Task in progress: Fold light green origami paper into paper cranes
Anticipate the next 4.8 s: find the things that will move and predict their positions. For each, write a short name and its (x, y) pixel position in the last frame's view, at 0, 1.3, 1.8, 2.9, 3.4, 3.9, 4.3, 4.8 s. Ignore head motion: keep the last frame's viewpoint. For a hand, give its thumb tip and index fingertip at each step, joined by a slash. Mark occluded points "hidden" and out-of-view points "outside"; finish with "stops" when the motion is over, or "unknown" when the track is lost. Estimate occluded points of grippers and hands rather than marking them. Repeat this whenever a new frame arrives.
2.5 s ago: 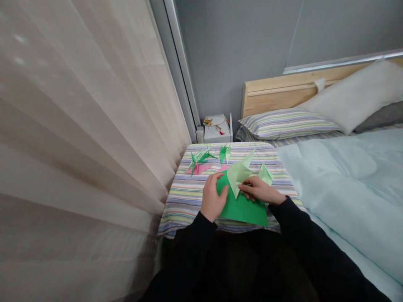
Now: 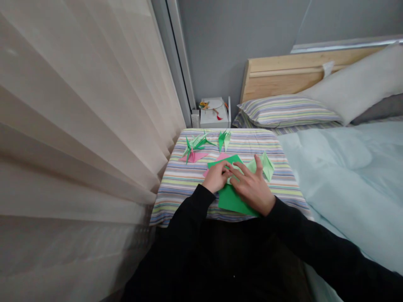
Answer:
light green origami paper sheet: (240, 173) (247, 186) (253, 188) (257, 169) (265, 168) (284, 152) (279, 168) (270, 172)
left hand: (230, 174)/(235, 170) (229, 173)/(228, 174) (234, 173)/(231, 170) (231, 168)/(231, 168) (237, 170)/(233, 172) (235, 171)/(235, 173) (232, 171)/(235, 171) (234, 171)/(236, 169)
right hand: (234, 181)/(230, 182) (235, 175)/(236, 180) (237, 177)/(239, 181) (240, 168)/(240, 175) (243, 167)/(248, 177) (251, 172)/(254, 187) (254, 172)/(252, 180) (256, 172)/(249, 179)

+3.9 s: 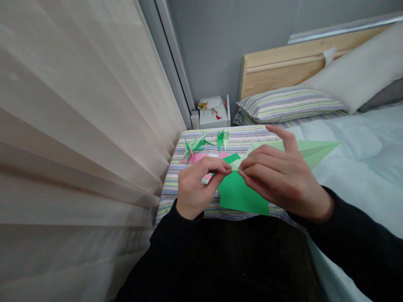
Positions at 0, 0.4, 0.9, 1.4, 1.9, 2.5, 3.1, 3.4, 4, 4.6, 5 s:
light green origami paper sheet: (275, 150) (271, 166) (261, 171) (258, 180) (261, 165) (263, 175) (260, 192) (262, 198) (244, 205) (248, 199) (267, 188)
left hand: (228, 171)/(228, 174) (226, 172)/(228, 171) (227, 172)/(228, 170) (228, 172)/(231, 172) (232, 168)/(229, 166) (230, 161)/(230, 162) (233, 162)/(231, 165) (236, 164)/(232, 165) (241, 168)/(239, 173) (240, 165)/(238, 169) (236, 164)/(235, 165)
right hand: (244, 172)/(248, 186) (247, 172)/(245, 180) (248, 172)/(242, 178) (237, 172)/(236, 176) (238, 163)/(237, 167) (238, 165)/(240, 167) (236, 172)/(240, 171) (241, 165)/(240, 167) (243, 170)/(245, 175) (244, 166)/(249, 168) (245, 167)/(248, 173)

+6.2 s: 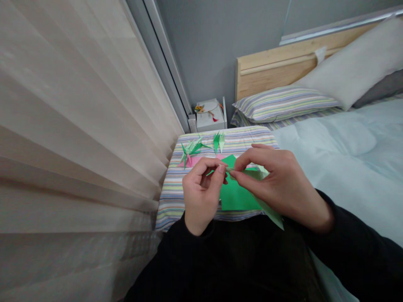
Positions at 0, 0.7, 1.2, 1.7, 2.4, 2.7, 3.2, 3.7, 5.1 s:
light green origami paper sheet: (258, 199) (258, 199) (261, 199) (260, 199) (263, 199) (262, 199) (264, 201) (266, 203) (268, 205)
left hand: (226, 165)/(227, 170) (223, 163)/(225, 170) (231, 169)/(230, 174) (228, 163)/(228, 171) (225, 166)/(230, 171) (231, 173)/(230, 171) (229, 172)/(230, 176) (227, 175)/(228, 180) (232, 171)/(232, 178)
right hand: (234, 169)/(239, 177) (233, 170)/(238, 180) (235, 171)/(241, 181) (235, 169)/(240, 180) (234, 169)/(236, 174) (237, 170)/(235, 180) (236, 173)/(234, 182) (234, 177)/(234, 184) (236, 175)/(238, 184)

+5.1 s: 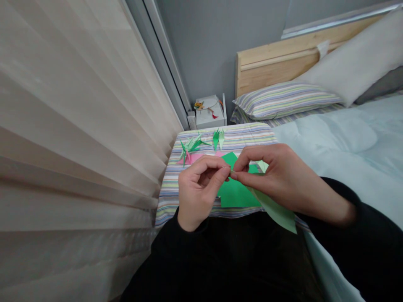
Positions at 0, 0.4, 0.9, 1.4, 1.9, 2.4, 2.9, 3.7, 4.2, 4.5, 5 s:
light green origami paper sheet: (268, 202) (267, 201) (255, 168) (257, 169) (255, 170) (251, 190) (248, 191) (249, 194) (253, 196) (252, 194) (254, 201)
left hand: (231, 168)/(231, 175) (228, 168)/(224, 167) (225, 163)/(222, 167) (231, 167)/(229, 171) (230, 169)/(228, 172) (228, 166)/(216, 162) (230, 163)/(222, 168) (235, 169)/(228, 155) (229, 165)/(226, 168) (228, 165)/(227, 169) (232, 166)/(230, 171)
right hand: (235, 172)/(238, 182) (233, 173)/(236, 180) (235, 166)/(237, 168) (236, 168)/(238, 177) (234, 169)/(238, 178) (233, 164)/(236, 170) (233, 164)/(228, 170) (231, 170)/(229, 177) (231, 168)/(238, 174) (231, 170)/(232, 175) (233, 172)/(232, 180)

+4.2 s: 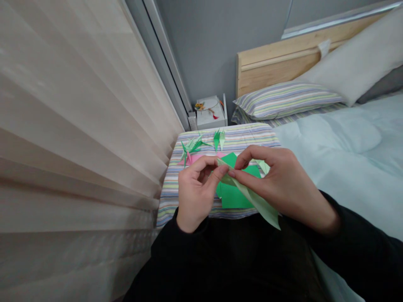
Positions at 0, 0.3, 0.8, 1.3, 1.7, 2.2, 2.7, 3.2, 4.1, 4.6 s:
light green origami paper sheet: (254, 197) (253, 196) (254, 202) (256, 203) (257, 203) (243, 199) (238, 198) (229, 186) (231, 193) (234, 196)
left hand: (229, 166)/(226, 170) (229, 166)/(227, 170) (232, 167)/(231, 173) (220, 160)/(225, 167) (229, 168)/(230, 173) (230, 164)/(230, 171) (228, 161)/(226, 167) (217, 157)/(217, 164) (232, 183)/(221, 148) (228, 177)/(229, 156)
right hand: (232, 169)/(238, 175) (231, 171)/(232, 176) (233, 173)/(233, 181) (232, 175)/(235, 185) (232, 175)/(234, 184) (233, 180)/(240, 187) (231, 189)/(238, 194) (230, 172)/(227, 164) (240, 187)/(240, 177) (241, 186)/(243, 180)

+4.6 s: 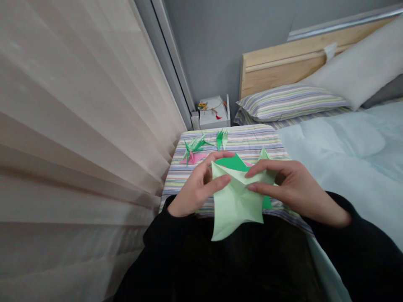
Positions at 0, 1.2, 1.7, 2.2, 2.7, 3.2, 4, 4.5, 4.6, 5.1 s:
light green origami paper sheet: (237, 195) (253, 190) (254, 181) (261, 196) (262, 224) (263, 215) (259, 203) (256, 215) (253, 210) (249, 202)
left hand: (233, 176)/(234, 156) (239, 173)/(232, 167) (244, 177)/(238, 168) (237, 171)/(236, 172) (242, 177)/(238, 173) (245, 176)/(239, 175) (237, 168)/(237, 177) (250, 179)/(243, 180) (249, 177)/(243, 179) (246, 176)/(243, 178)
right hand: (245, 186)/(247, 180) (238, 177)/(240, 175) (240, 169)/(238, 173) (241, 171)/(241, 179) (236, 182)/(238, 188) (238, 178)/(240, 184) (240, 178)/(245, 185) stops

